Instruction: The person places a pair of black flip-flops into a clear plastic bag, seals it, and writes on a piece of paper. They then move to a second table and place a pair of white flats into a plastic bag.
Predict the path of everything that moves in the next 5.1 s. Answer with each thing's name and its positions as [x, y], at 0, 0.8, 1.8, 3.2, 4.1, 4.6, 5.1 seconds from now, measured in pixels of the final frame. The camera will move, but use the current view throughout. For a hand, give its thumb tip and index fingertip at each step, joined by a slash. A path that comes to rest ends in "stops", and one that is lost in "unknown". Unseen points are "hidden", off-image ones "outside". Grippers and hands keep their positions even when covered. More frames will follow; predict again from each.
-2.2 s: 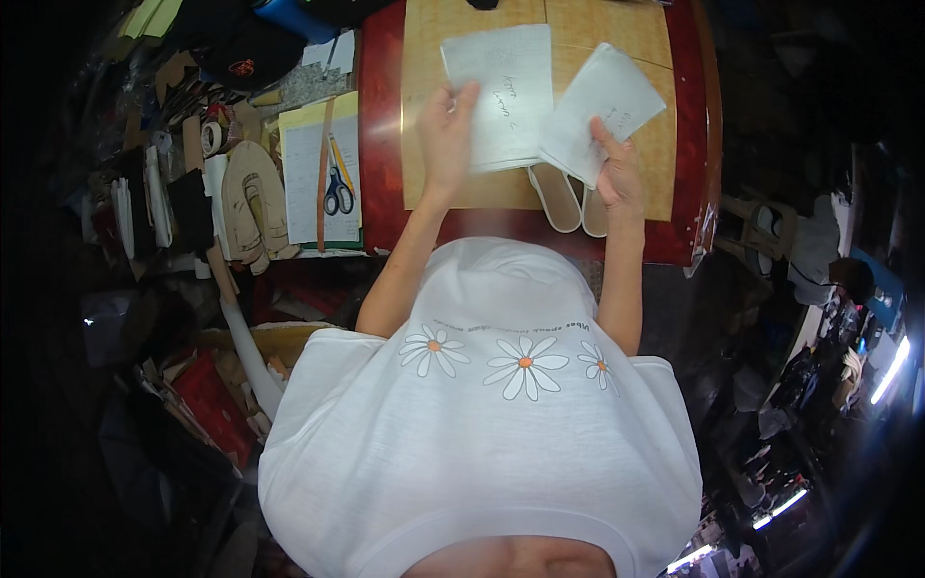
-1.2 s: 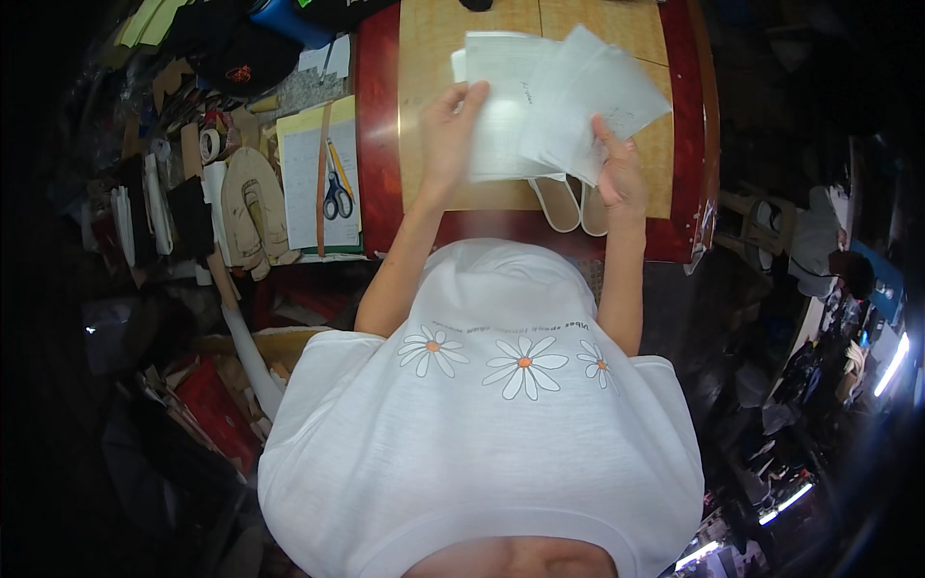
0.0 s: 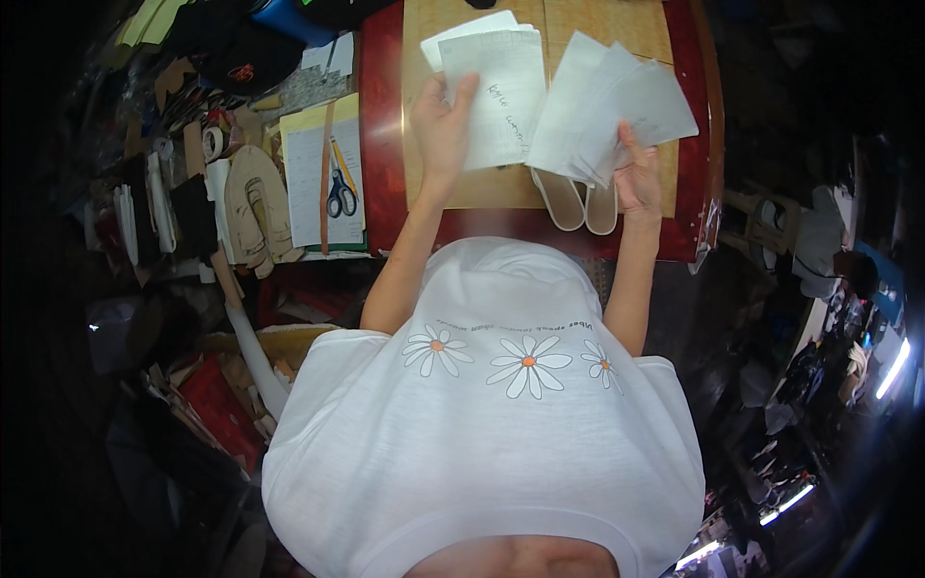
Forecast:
stack of white paper slips: [604, 110] [547, 122] [556, 39] [547, 30] [536, 26] [442, 162] [448, 197]
white shipping label: [496, 98] hidden [513, 37] [513, 37] [473, 56] [427, 222] [432, 247]
black binder clip: hidden hidden [498, 154] [498, 154] [498, 154] [498, 159] [480, 181]
left hand: [475, 77]/[471, 78] [513, 88]/[512, 87] [533, 49]/[528, 26] [518, 41]/[521, 39] [492, 38]/[480, 33] [431, 176]/[429, 173] [439, 206]/[435, 204]
right hand: [625, 126]/[629, 105] [571, 126]/[568, 104] [564, 50]/[571, 38] [578, 48]/[579, 31] [546, 42]/[548, 41] [503, 158]/[507, 147] [482, 150]/[489, 138]

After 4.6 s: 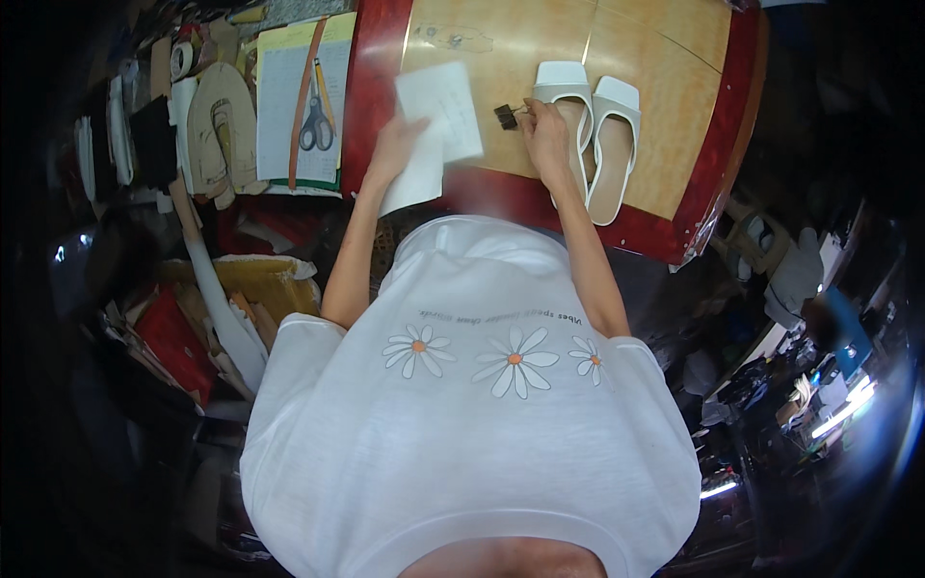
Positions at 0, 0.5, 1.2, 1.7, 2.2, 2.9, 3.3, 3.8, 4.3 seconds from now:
stack of white paper slips: [442, 108] [440, 146] [449, 146] [460, 130] outside outside stops
white shipping label: [413, 178] [414, 201] [419, 203] [438, 193] [589, 10] [568, 171] [600, 351] [654, 365] [682, 331]
black binder clip: [506, 117] [481, 136] [484, 136] [480, 132] outside outside stops
left hand: [425, 120]/[423, 114] [427, 152]/[422, 146] [437, 153]/[437, 145] [451, 140]/[448, 131] outside [621, 98]/[615, 101] [636, 289]/[630, 275] [651, 295]/[661, 279] [636, 221]/[641, 210]
right hand: [512, 117]/[520, 105] [491, 102]/[501, 90] [506, 95]/[499, 67] [499, 87]/[505, 70] [624, 183]/[623, 176] [561, 276]/[564, 269] [580, 290]/[590, 282] [640, 318]/[642, 313] [679, 274]/[682, 266]

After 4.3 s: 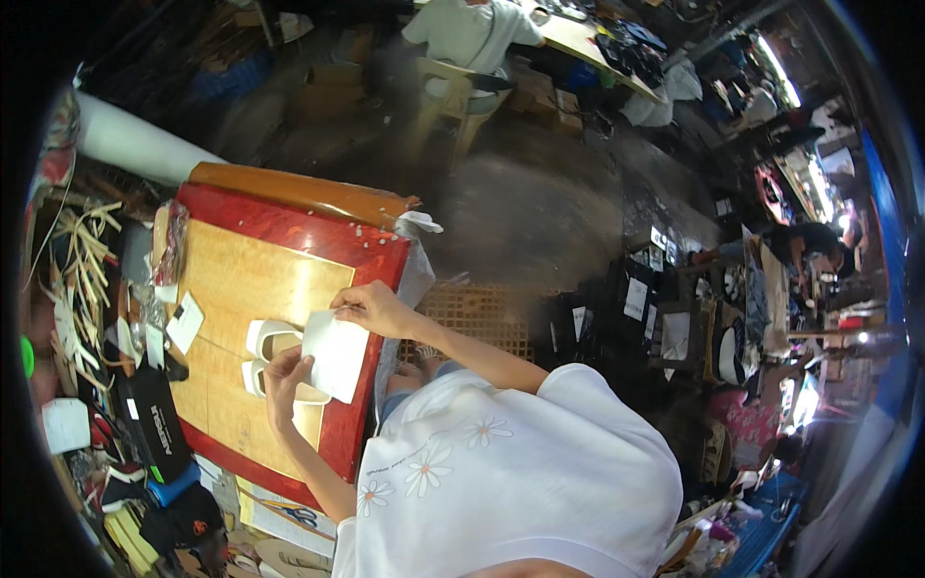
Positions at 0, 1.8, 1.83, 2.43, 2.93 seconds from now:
white shipping label: [332, 355] [321, 294] [321, 295] [309, 298] [307, 296]
pair of white sandals: [277, 360] [277, 360] [291, 369] [294, 367] [297, 362]
left hand: [308, 358]/[306, 347] [288, 362]/[290, 376] [286, 363]/[289, 374] [290, 358]/[292, 372] [293, 355]/[295, 366]
right hand: [338, 316]/[335, 308] [324, 286]/[318, 272] [324, 286]/[319, 271] [312, 289]/[309, 274] [312, 291]/[310, 273]

